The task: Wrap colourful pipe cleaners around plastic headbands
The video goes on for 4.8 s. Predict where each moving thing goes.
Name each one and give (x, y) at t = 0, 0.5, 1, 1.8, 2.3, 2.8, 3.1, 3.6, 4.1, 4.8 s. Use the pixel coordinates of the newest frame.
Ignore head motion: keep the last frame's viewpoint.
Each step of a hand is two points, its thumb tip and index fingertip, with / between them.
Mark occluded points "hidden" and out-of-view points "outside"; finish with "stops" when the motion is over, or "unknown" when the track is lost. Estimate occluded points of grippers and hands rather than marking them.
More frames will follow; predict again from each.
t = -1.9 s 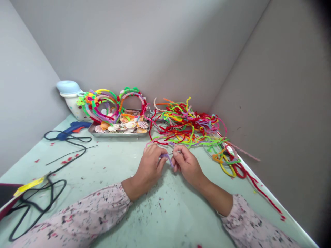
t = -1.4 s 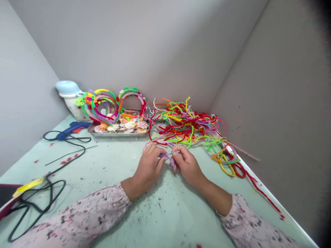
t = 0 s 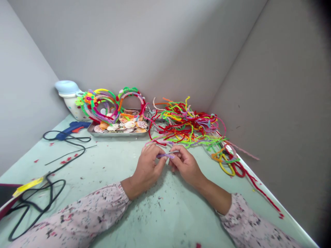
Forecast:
right hand: (171, 155)/(170, 152) (168, 158)/(169, 153) (168, 157)/(169, 153) (169, 157)/(170, 159) (170, 155)/(170, 160) (170, 156)/(171, 162) (172, 154)/(171, 162) (170, 156)/(171, 163) (170, 155)/(171, 154) (171, 155)/(168, 152)

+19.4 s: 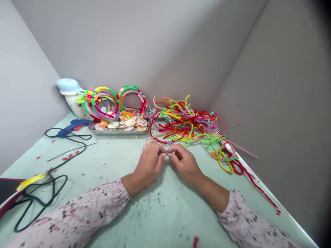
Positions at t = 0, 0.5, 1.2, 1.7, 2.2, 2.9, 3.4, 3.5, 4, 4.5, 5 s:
right hand: (169, 153)/(168, 153) (169, 155)/(167, 157) (169, 154)/(167, 157) (171, 151)/(170, 147) (171, 151)/(169, 149) (171, 152)/(168, 151) (171, 151)/(169, 149) (171, 151)/(169, 149) (170, 153)/(167, 152) (171, 152)/(168, 151) (170, 152)/(169, 149)

